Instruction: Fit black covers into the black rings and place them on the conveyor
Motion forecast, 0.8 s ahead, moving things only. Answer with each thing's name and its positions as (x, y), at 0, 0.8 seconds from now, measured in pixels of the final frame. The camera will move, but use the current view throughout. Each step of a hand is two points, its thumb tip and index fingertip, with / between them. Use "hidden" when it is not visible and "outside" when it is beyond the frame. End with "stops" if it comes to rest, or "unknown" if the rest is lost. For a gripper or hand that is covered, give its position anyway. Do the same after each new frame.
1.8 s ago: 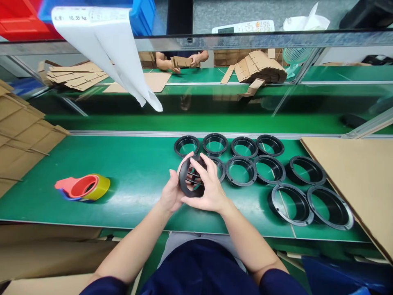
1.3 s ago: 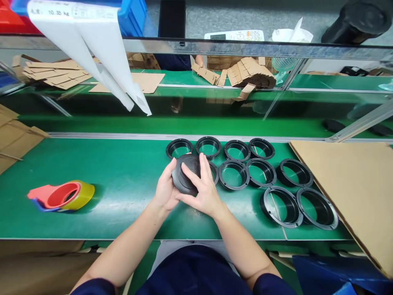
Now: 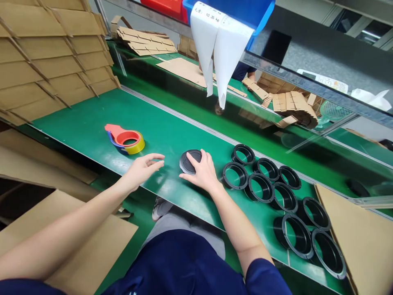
black round vent cover: (191, 161) (199, 164)
black plastic ring: (190, 167) (199, 168)
left hand: (168, 163)/(165, 160) (204, 176)/(209, 154)
right hand: (179, 178)/(187, 154) (236, 171)/(226, 162)

